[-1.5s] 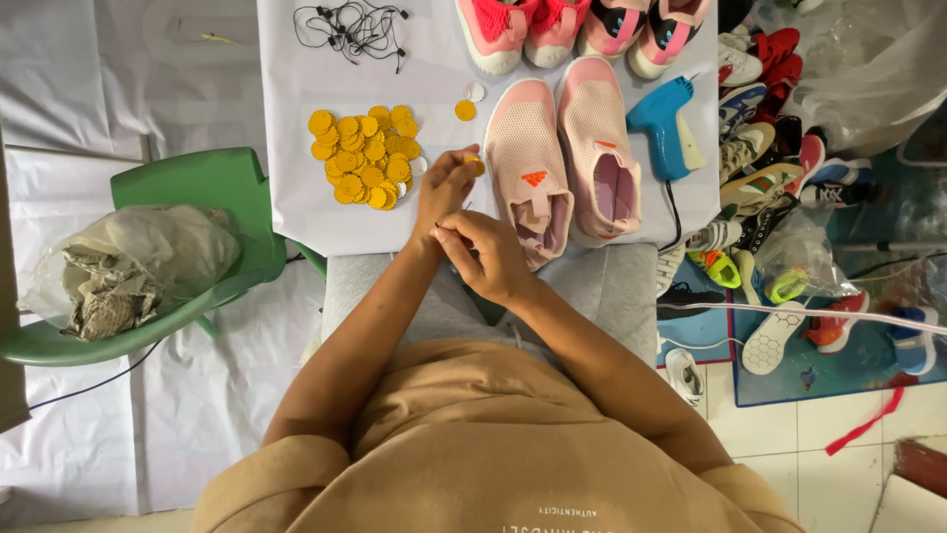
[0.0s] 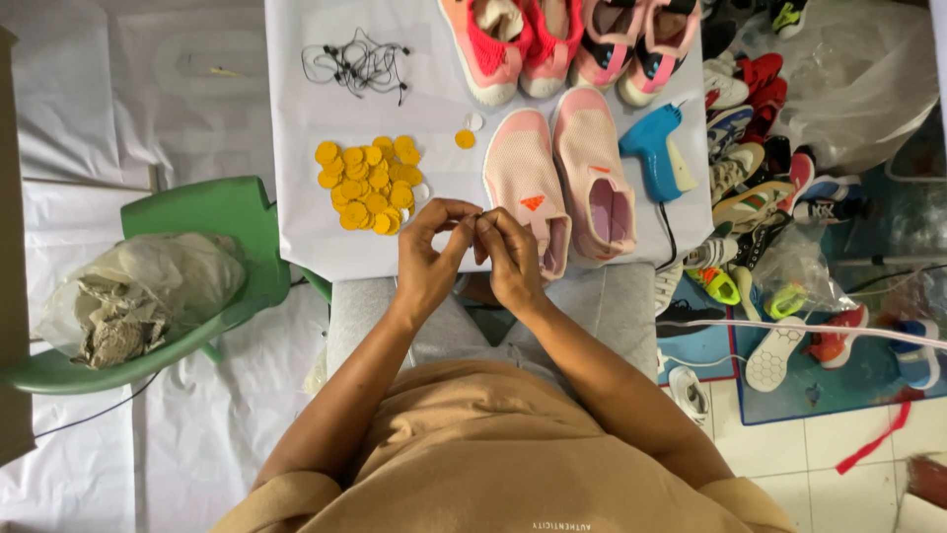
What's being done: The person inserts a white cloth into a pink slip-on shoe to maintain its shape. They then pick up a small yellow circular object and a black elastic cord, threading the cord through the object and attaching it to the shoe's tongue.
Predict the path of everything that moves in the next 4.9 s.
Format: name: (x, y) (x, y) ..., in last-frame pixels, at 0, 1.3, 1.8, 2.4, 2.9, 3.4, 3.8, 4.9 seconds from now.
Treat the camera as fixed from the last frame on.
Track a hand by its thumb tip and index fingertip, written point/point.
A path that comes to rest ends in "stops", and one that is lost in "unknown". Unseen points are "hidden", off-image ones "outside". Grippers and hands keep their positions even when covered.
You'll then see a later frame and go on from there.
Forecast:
thin black elastic cord: (476, 218) (453, 244) (452, 243) (456, 244) (454, 245) (455, 245) (462, 248) (478, 243)
left hand: (469, 221)/(478, 212) (444, 251)/(453, 247) (441, 254)/(456, 249) (455, 255)/(466, 243) (459, 254)/(460, 245) (458, 253)/(461, 246) (456, 252)/(456, 248) (477, 244)/(482, 240)
right hand: (481, 221)/(471, 248) (452, 246)/(451, 263) (448, 250)/(450, 235) (461, 241)/(457, 233) (474, 226)/(459, 231) (464, 244)/(455, 237) (467, 253)/(462, 252) (484, 237)/(476, 243)

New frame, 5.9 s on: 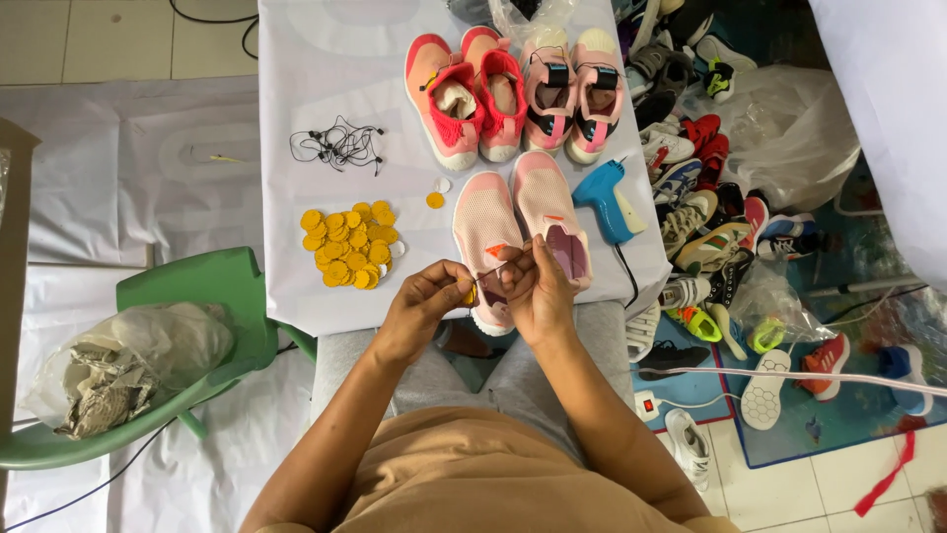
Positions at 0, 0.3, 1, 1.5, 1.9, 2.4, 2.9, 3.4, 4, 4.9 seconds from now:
small yellow round tag with white back: (469, 296) (470, 299) (474, 279) (468, 269) (474, 267) (475, 265) (471, 268) (470, 267) (432, 261) (413, 226)
thin black elastic cord: (490, 271) (498, 273) (476, 260) (471, 257) (475, 254) (480, 250) (478, 254) (482, 245) (456, 262) (461, 228)
left hand: (466, 284)/(471, 282) (465, 286)/(470, 284) (467, 271)/(472, 270) (464, 258)/(468, 258) (468, 256)/(473, 254) (462, 252)/(473, 251) (461, 257)/(474, 254) (469, 268)/(472, 253) (433, 250)/(433, 249) (407, 218)/(407, 216)
right hand: (544, 237)/(531, 251) (557, 233)/(543, 246) (510, 251)/(496, 237) (477, 269)/(467, 247) (481, 264)/(474, 256) (494, 249)/(489, 251) (497, 246)/(493, 247) (491, 250)/(487, 247) (510, 259)/(504, 227) (536, 255)/(542, 220)

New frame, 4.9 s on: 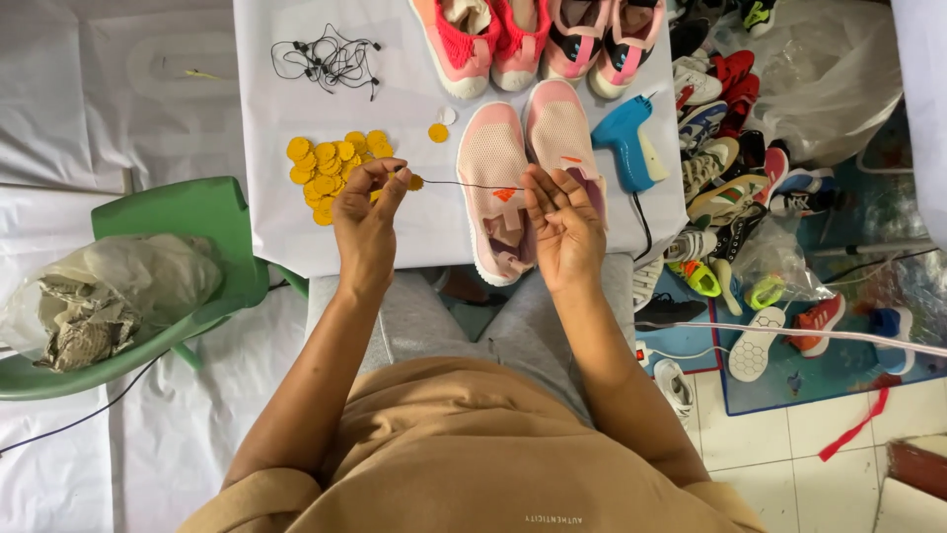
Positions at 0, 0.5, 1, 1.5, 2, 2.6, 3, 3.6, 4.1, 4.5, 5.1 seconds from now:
small yellow round tag with white back: (414, 182) (416, 183) (474, 225) (469, 237) (485, 241) (479, 231) (483, 224) (491, 218) (489, 219) (482, 216) (481, 221)
thin black elastic cord: (468, 184) (466, 198) (477, 211) (468, 233) (444, 219) (461, 217) (478, 218) (492, 209) (493, 209) (490, 209) (490, 217)
left hand: (407, 173)/(408, 170) (412, 176)/(411, 173) (466, 204)/(462, 196) (456, 204)/(459, 197) (380, 177)/(382, 172) (428, 204)/(430, 188) (476, 229)/(478, 214) (480, 218)/(483, 210) (477, 217)/(489, 208) (468, 214)/(477, 205) (468, 216)/(478, 212)
right hand: (549, 213)/(556, 174) (552, 207)/(552, 177) (496, 224)/(497, 192) (483, 249)/(484, 240) (483, 242)/(485, 237) (488, 235)/(487, 227) (499, 223)/(495, 220) (507, 215)/(504, 216) (505, 217)/(505, 218) (486, 233)/(492, 234) (501, 216)/(497, 220)

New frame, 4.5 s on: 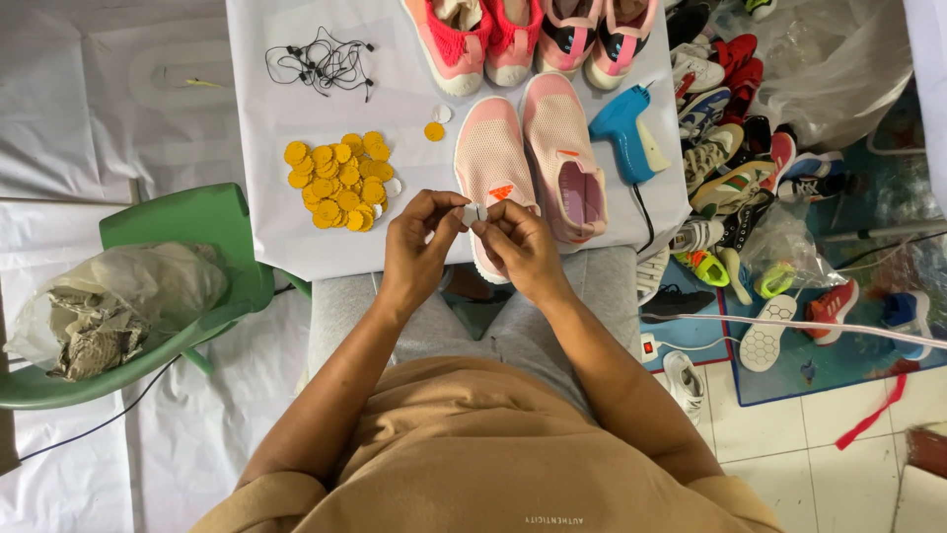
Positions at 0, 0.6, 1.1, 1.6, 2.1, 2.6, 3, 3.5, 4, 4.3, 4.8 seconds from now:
small yellow round tag with white back: (472, 215) (471, 220) (458, 215) (476, 222) (493, 214) (501, 212) (496, 219) (495, 220) (530, 240) (523, 264) hidden
thin black elastic cord: (479, 207) (479, 215) (477, 213) (474, 216) (488, 208) (490, 212) (489, 217) (488, 214) (519, 233) (512, 259) (499, 259)
left hand: (457, 213)/(467, 203) (457, 214)/(468, 210) (448, 214)/(458, 210) (430, 215)/(450, 206) (426, 204)/(441, 192) (424, 207)/(441, 196) (427, 212)/(446, 202) (433, 208)/(451, 198) (480, 240)/(490, 222) (488, 261)/(502, 249) (478, 279)/(484, 256)
right hand: (476, 231)/(482, 232) (491, 215)/(488, 218) (502, 215)/(499, 211) (547, 218)/(545, 188) (568, 210)/(567, 196) (570, 213)/(576, 190) (562, 218)/(573, 194) (568, 207)/(570, 194) (585, 246)/(585, 230) (569, 267)/(566, 250) (554, 275)/(549, 244)

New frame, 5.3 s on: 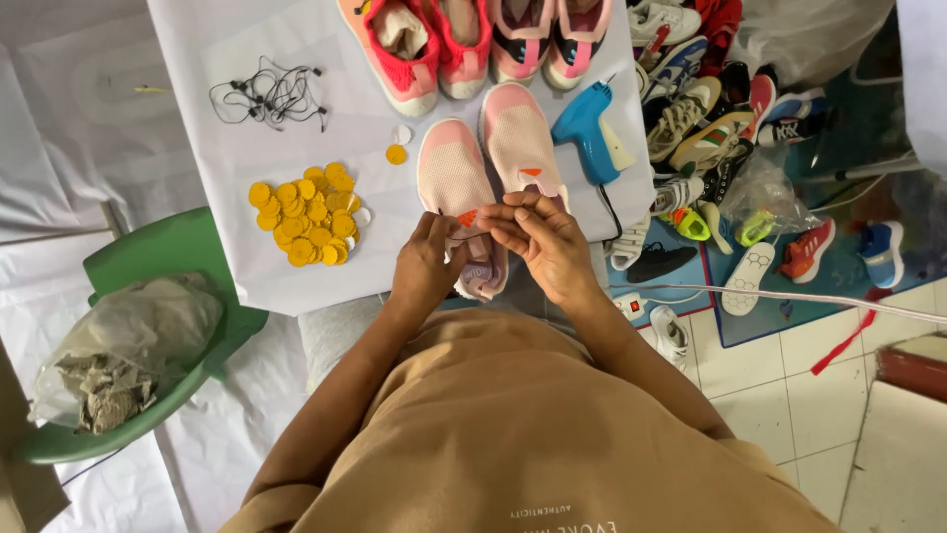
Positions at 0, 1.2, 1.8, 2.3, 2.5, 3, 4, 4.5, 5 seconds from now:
small yellow round tag with white back: hidden (510, 203) hidden hidden hidden hidden (463, 209) (466, 201) (468, 215)
thin black elastic cord: (468, 225) (495, 206) hidden hidden hidden hidden (473, 207) (471, 196) (436, 195)
left hand: (462, 248)/(458, 228) (444, 223)/(456, 215) (475, 253)/(493, 256) (430, 271)/(441, 262) (434, 273)/(441, 260) (470, 234)/(463, 222) (453, 199)/(452, 201) (435, 189)/(434, 192) (402, 183)/(405, 187)
right hand: (522, 213)/(509, 198) (559, 188)/(557, 181) (476, 208)/(466, 202) (428, 217)/(423, 208) (429, 218)/(423, 211) (470, 212)/(462, 203) (511, 219)/(491, 192) (534, 199)/(524, 179) (469, 231)/(476, 205)

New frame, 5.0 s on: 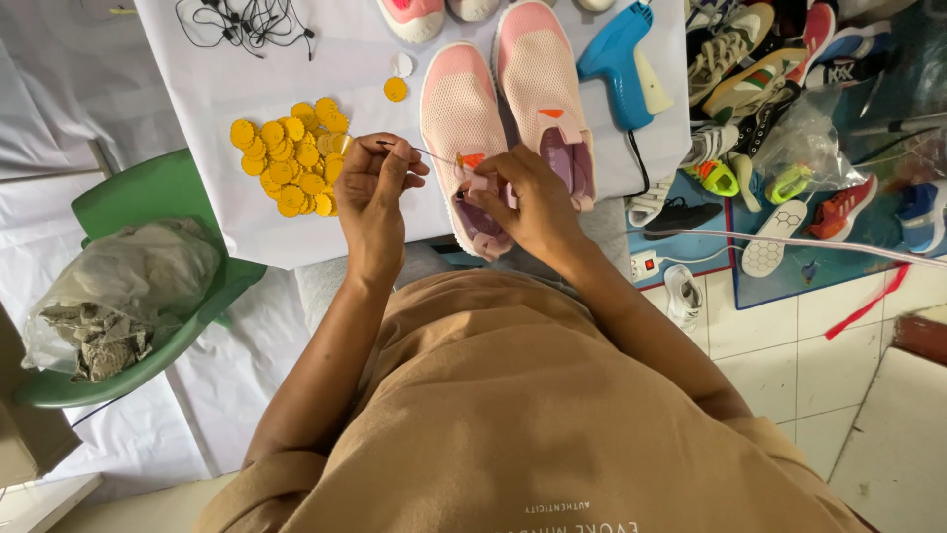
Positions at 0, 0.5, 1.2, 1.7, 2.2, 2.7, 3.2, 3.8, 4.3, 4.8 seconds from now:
thin black elastic cord: (438, 157) (440, 156) (430, 156) (465, 166) (445, 156) (455, 149) (473, 164) (471, 202) (453, 211) (444, 212)
left hand: (399, 144)/(404, 149) (347, 136)/(354, 139) (401, 155)/(403, 157) (459, 176)/(461, 168) (387, 152)/(391, 146) (349, 147)/(355, 151) (413, 173)/(412, 171) (460, 214)/(473, 215) (464, 219)/(459, 204) (455, 224)/(453, 211)
right hand: (475, 196)/(482, 168) (531, 185)/(528, 178) (491, 200)/(481, 181) (477, 203)/(479, 153) (489, 195)/(478, 200) (563, 157)/(549, 158) (538, 169)/(527, 153) (495, 208)/(482, 189) (454, 271)/(453, 177) (454, 294)/(446, 192)

